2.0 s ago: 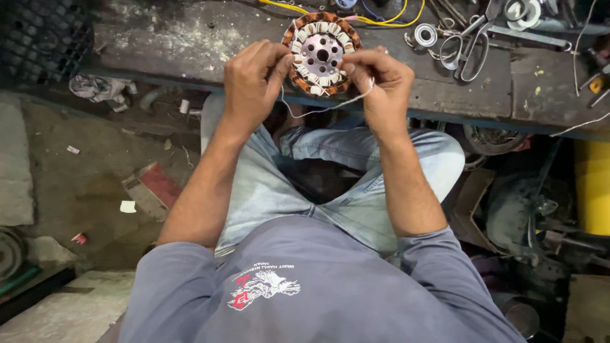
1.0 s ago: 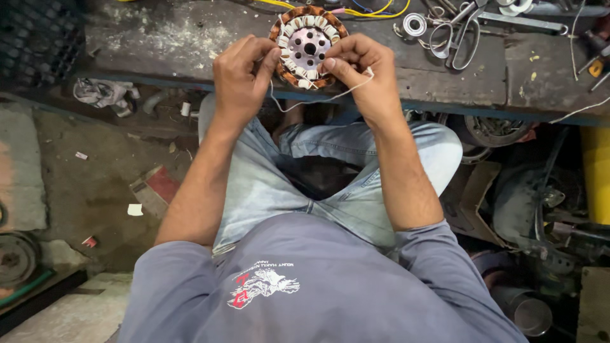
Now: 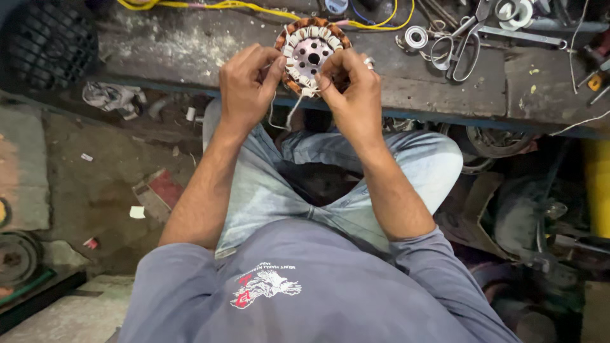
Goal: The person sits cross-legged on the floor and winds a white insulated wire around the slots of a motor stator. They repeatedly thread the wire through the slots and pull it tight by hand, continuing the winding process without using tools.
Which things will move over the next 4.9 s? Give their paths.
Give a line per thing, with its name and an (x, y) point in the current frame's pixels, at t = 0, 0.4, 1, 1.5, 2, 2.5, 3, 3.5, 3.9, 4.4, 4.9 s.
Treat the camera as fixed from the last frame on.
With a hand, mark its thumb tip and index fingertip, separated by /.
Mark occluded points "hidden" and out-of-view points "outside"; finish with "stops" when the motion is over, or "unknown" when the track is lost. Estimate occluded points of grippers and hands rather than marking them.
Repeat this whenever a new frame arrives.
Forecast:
white insulated wire: (289, 122) (282, 114) (320, 76) (315, 88) (306, 81) (306, 78) (298, 98) (336, 109) (334, 97) (296, 123) (335, 120)
left hand: (285, 57)/(278, 60) (286, 58)/(280, 60) (321, 83)/(316, 76) (313, 90)/(309, 86) (313, 99)/(316, 89) (317, 99)/(312, 87) (305, 92)/(315, 79) (316, 149)/(340, 130) (324, 157)/(344, 136) (334, 131)/(350, 116) (351, 63)/(352, 32)
right hand: (318, 73)/(327, 73) (326, 77)/(326, 70) (328, 77)/(326, 72) (329, 84)/(329, 81) (324, 81)/(325, 78) (320, 82)/(326, 82) (339, 78)/(344, 83) (323, 109)/(320, 103) (332, 99)/(332, 103) (337, 97)/(335, 97) (339, 145)/(339, 152)

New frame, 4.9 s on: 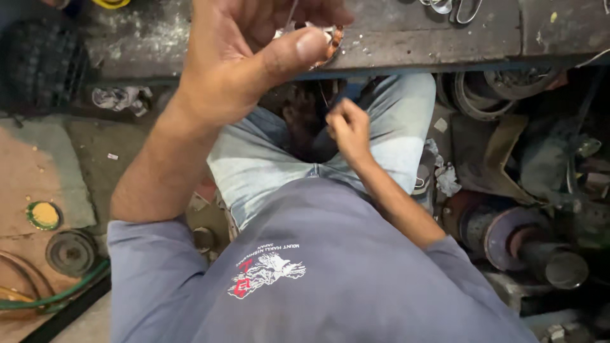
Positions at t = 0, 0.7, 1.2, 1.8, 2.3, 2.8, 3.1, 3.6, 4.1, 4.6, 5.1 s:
white insulated wire: (323, 95) (345, 112) (348, 103) (382, 95) (372, 109) (335, 122) (336, 130) (334, 132) (330, 115) (340, 102) (335, 108)
left hand: (322, 45)/(319, 6) (298, 32)/outside (284, 30)/(288, 11) (311, 59)/(304, 45) (312, 81)/(307, 58) (298, 82)/(290, 64) (299, 81)/(288, 65) (309, 85)/(310, 66) (365, 154)/(364, 140) (365, 152)/(368, 118) (304, 106)/(302, 108)
right hand: (334, 115)/(335, 122) (406, 161)/(410, 157) (378, 138)/(368, 161) (449, 135)/(432, 155) (441, 141)/(425, 138) (404, 158)/(407, 183) (404, 161)/(408, 186) (367, 165)/(379, 184) (392, 129)/(384, 138) (363, 149)/(357, 141) (411, 130)/(410, 141)

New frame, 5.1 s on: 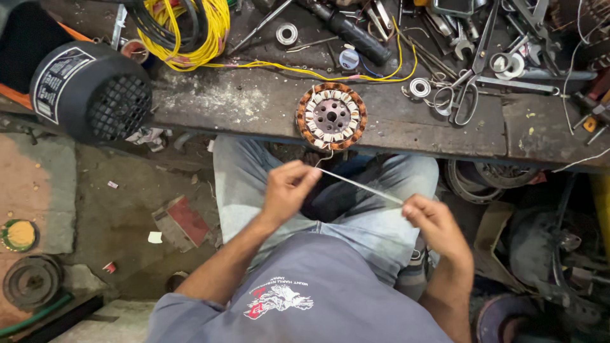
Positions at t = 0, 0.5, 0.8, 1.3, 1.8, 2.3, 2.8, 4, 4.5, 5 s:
white insulated wire: (343, 179) (314, 161) (298, 154) (294, 152) (295, 151) (294, 152) (293, 152) (288, 150) (330, 147) (339, 155)
left hand: (318, 174)/(316, 175) (293, 149)/(290, 149) (291, 94)/(286, 90) (289, 68)/(280, 81) (288, 70)/(275, 89) stops
right hand: (406, 208)/(404, 218) (381, 188)/(379, 181) (367, 182)/(366, 179) (366, 121)/(366, 118) (357, 123)/(358, 120) (354, 123)/(359, 121) (353, 121)/(357, 120) (310, 147)/(317, 136) (329, 161)/(332, 156) (371, 188)/(364, 183)

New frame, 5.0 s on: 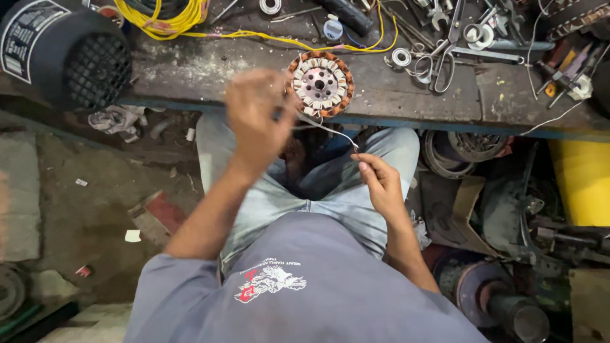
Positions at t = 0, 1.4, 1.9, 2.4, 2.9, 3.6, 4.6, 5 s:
white insulated wire: (329, 131) (323, 123) (322, 126) (323, 126) (321, 124) (317, 132) (325, 121) (330, 118)
left hand: (300, 103)/(292, 82) (325, 131)/(321, 113) (323, 132)/(322, 114) (322, 132)/(322, 112) (322, 132)/(322, 112) (329, 148)/(319, 131) (310, 114)/(310, 108) (309, 117)/(311, 109)
right hand: (359, 166)/(352, 162) (339, 110)/(340, 106) (336, 109)/(340, 105) (334, 116)/(332, 108) (334, 120)/(335, 114) (335, 113)/(337, 110) (338, 111)/(335, 106) (337, 104)/(335, 101)

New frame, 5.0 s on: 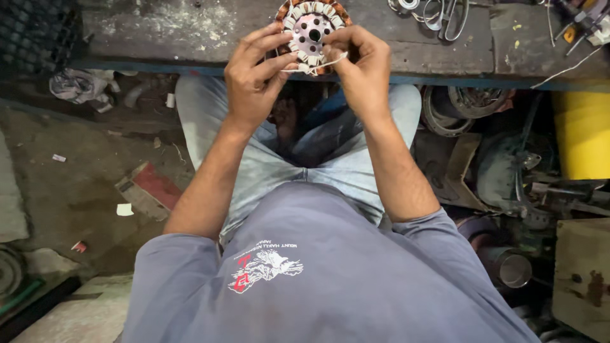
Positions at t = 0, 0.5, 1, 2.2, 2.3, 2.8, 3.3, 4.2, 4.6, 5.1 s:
white insulated wire: (319, 66) (302, 90) (296, 78) (304, 80) (304, 87) (296, 94) (294, 99) (291, 103) (298, 94) (272, 61)
left hand: (294, 66)/(296, 55) (297, 67)/(298, 54) (297, 69)/(298, 54) (296, 68)/(296, 52) (298, 69)/(296, 54) (298, 68)/(298, 54) (298, 68)/(298, 53) (298, 67)/(296, 53) (318, 69)/(313, 55) (319, 70)/(316, 58)
right hand: (327, 48)/(325, 43) (330, 61)/(330, 49) (332, 45)/(339, 43) (331, 47)/(332, 43) (331, 47)/(332, 43) (327, 50)/(329, 45) (327, 50)/(324, 45) (330, 50)/(328, 48) (323, 48)/(322, 42) (321, 45)/(322, 39)

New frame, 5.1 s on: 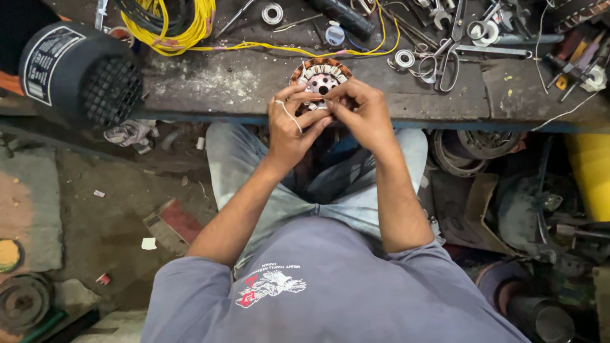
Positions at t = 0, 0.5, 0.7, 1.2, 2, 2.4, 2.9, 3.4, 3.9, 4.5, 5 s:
white insulated wire: (291, 116) (293, 117) (293, 114) (295, 120) (294, 120) (297, 129) (296, 128) (299, 116) (308, 139) (343, 118) (350, 110)
right hand: (331, 103)/(332, 99) (332, 102)/(332, 98) (334, 103)/(334, 99) (335, 104)/(336, 100) (332, 105)/(336, 104) (330, 110)/(334, 108) (331, 113)/(336, 112) (332, 110)/(334, 104) (329, 119)/(334, 114) (339, 108)/(342, 105) (342, 105)/(344, 103)

